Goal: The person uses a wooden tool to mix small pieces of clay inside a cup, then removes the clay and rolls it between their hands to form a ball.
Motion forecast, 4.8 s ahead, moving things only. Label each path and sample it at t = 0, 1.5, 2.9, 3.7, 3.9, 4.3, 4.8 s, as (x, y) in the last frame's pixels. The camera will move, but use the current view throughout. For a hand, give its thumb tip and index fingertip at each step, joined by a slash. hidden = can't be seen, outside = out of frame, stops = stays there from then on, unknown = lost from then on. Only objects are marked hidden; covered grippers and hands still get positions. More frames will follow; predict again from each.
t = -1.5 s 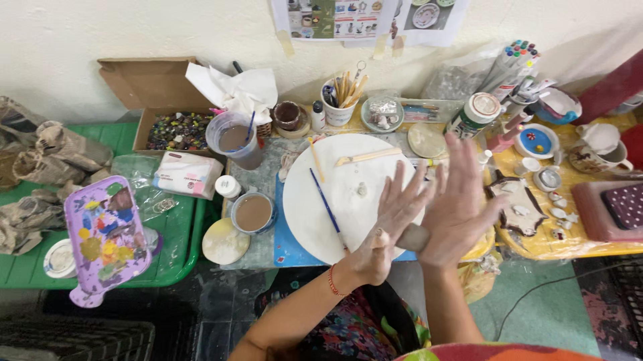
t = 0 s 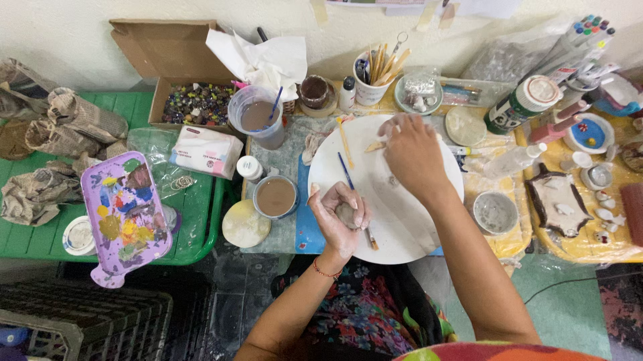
flat wooden modelling tool: (382, 144) (406, 162) (386, 225) (367, 224) (380, 224) (354, 223) (371, 233)
left hand: (312, 185)/(346, 207) (323, 189)/(361, 180) (327, 180)/(355, 179) (328, 180)/(345, 194) (328, 178)/(338, 190) (335, 179)/(348, 184) (332, 175)/(343, 176)
right hand: (389, 147)/(386, 136) (424, 181)/(417, 169) (407, 245)/(404, 233) (387, 244)/(386, 234) (402, 244)/(401, 237) (376, 230)/(382, 232) (395, 245)/(401, 247)

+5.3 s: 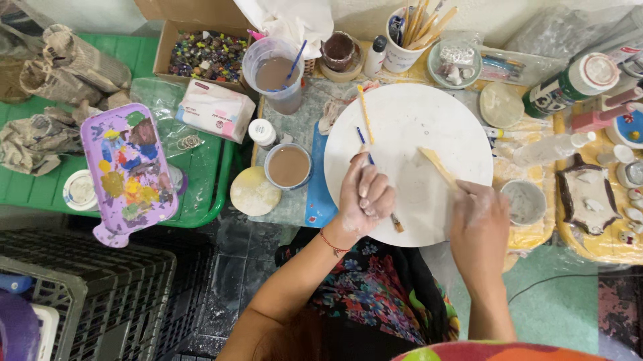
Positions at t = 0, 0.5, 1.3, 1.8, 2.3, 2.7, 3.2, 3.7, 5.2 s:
grey clay ball: (391, 192) (418, 196) (451, 214) (425, 231) (493, 223) (490, 217) (487, 209) (447, 211) (438, 222)
flat wooden modelling tool: (444, 172) (480, 194) stops
left hand: (359, 149)/(359, 194) (395, 177)/(427, 154) (389, 229)/(443, 130) (375, 170)/(424, 91) (463, 217)/(477, 98) (424, 128)/(482, 99) (411, 211)/(452, 111) (422, 161)/(433, 82) (397, 167)/(420, 81)
right hand: (460, 197)/(469, 187) (439, 182)/(448, 123) (510, 212)/(502, 131) (440, 241)/(502, 171) (578, 249)/(586, 130) (447, 168)/(536, 106) (550, 191)/(572, 100) (482, 220)/(526, 131) (451, 240)/(531, 186)

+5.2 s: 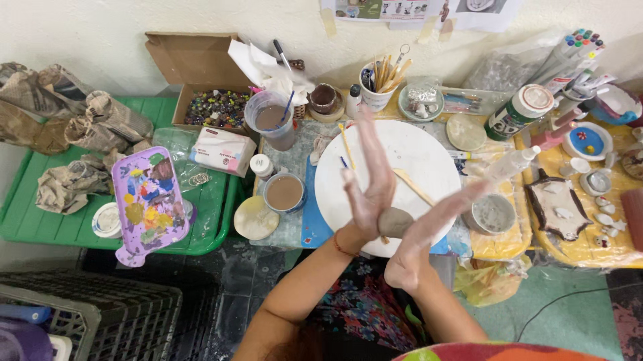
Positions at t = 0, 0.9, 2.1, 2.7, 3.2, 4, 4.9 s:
grey clay ball: (395, 223) (405, 232) (403, 229) (426, 229) (428, 234) (439, 235) (426, 234)
left hand: (350, 176)/(368, 116) (364, 258)/(359, 156) (362, 197)/(390, 137) (354, 228)/(387, 151) (377, 222)/(408, 152) (379, 218)/(414, 157) (363, 249)/(392, 158)
right hand: (409, 238)/(467, 188) (432, 234)/(493, 180) (427, 243)/(484, 192) (470, 200)/(486, 159) (447, 218)/(504, 172) (486, 237)/(538, 173) (472, 222)/(513, 163)

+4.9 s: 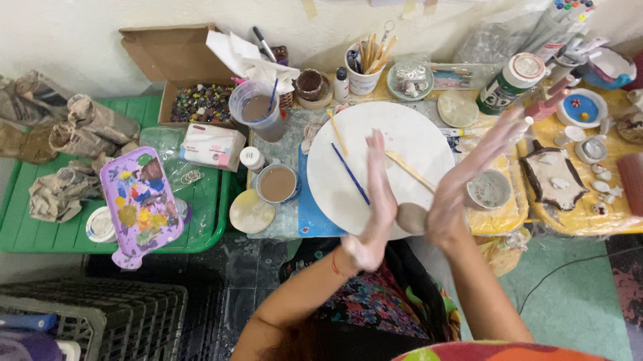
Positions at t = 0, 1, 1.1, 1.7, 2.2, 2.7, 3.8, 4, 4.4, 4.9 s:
grey clay ball: (412, 219) (382, 239) (397, 244) (410, 208) (393, 209) (393, 218) (438, 173) (419, 188) (429, 197) (414, 222)
round white turntable: (381, 170) (381, 170) (381, 170) (381, 170) (381, 170) (381, 170) (381, 170) (384, 170) (384, 171) (375, 187)
left hand: (346, 238)/(373, 143) (313, 212)/(352, 123) (349, 220)/(382, 133) (348, 201)/(375, 129) (344, 170)/(370, 109) (361, 158)/(380, 104) (406, 140)/(431, 82) (401, 140)/(423, 83) (403, 143)/(429, 87) (393, 161)/(397, 111)
right hand: (459, 203)/(499, 140) (441, 202)/(465, 184) (438, 206)/(474, 177) (433, 221)/(497, 157) (390, 249)/(436, 183) (387, 284)/(454, 232) (502, 167)/(569, 101) (436, 209)/(480, 138) (466, 189)/(502, 127) (436, 225)/(442, 160)

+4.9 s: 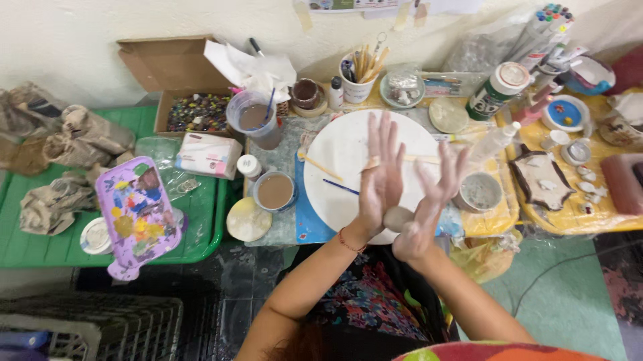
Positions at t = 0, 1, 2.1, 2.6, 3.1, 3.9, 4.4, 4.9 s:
grey clay ball: (399, 219) hidden hidden (321, 172) (281, 190) (337, 195) (351, 212) (366, 205)
left hand: (376, 161)/(377, 113) (334, 169)/(369, 132) (316, 167)/(338, 132) (300, 131)/(293, 86) (251, 144)/(235, 91) (305, 150)/(327, 110) (311, 163)/(315, 103) (326, 153)/(346, 111)
right hand: (419, 219)/(422, 157) (340, 181)/(338, 136) (314, 191)/(314, 143) (325, 147)/(328, 111) (281, 187)/(281, 123) (337, 181)/(337, 120) (362, 221)/(374, 147) (390, 224)/(422, 156)

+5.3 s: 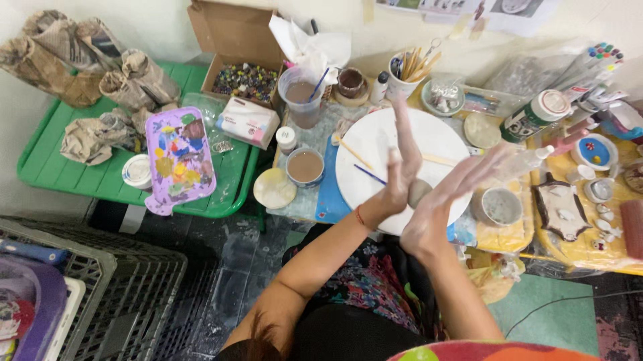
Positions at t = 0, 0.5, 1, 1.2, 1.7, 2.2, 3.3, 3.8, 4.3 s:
grey clay ball: (420, 195) (434, 207) (431, 205) (404, 196) (375, 187) (381, 194) (362, 186) (383, 192) (418, 200)
flat wooden modelling tool: (432, 158) (432, 158) (432, 158) (432, 158) (432, 158) (432, 158) (426, 144) (481, 150) (491, 159)
blue paintbrush: (377, 178) (377, 178) (377, 178) (377, 178) (422, 185) hidden hidden hidden hidden
thin yellow sculpting stick: (356, 155) (356, 155) (356, 155) (356, 155) (356, 155) (356, 155) (400, 150) (482, 155) (491, 165)
left hand: (389, 146)/(428, 126) (418, 181)/(441, 118) (418, 159)/(444, 137) (387, 153)/(431, 154) (356, 156)/(391, 168) (369, 165)/(395, 173) (352, 157)/(374, 165) (385, 157)/(409, 171) (421, 157)/(449, 153)
right hand: (431, 213)/(488, 166) (482, 188)/(467, 123) (476, 188)/(490, 139) (463, 196)/(462, 161) (429, 194)/(438, 191) (474, 193)/(492, 193) (420, 160)/(415, 145) (481, 163)/(495, 163) (489, 198)/(478, 189)

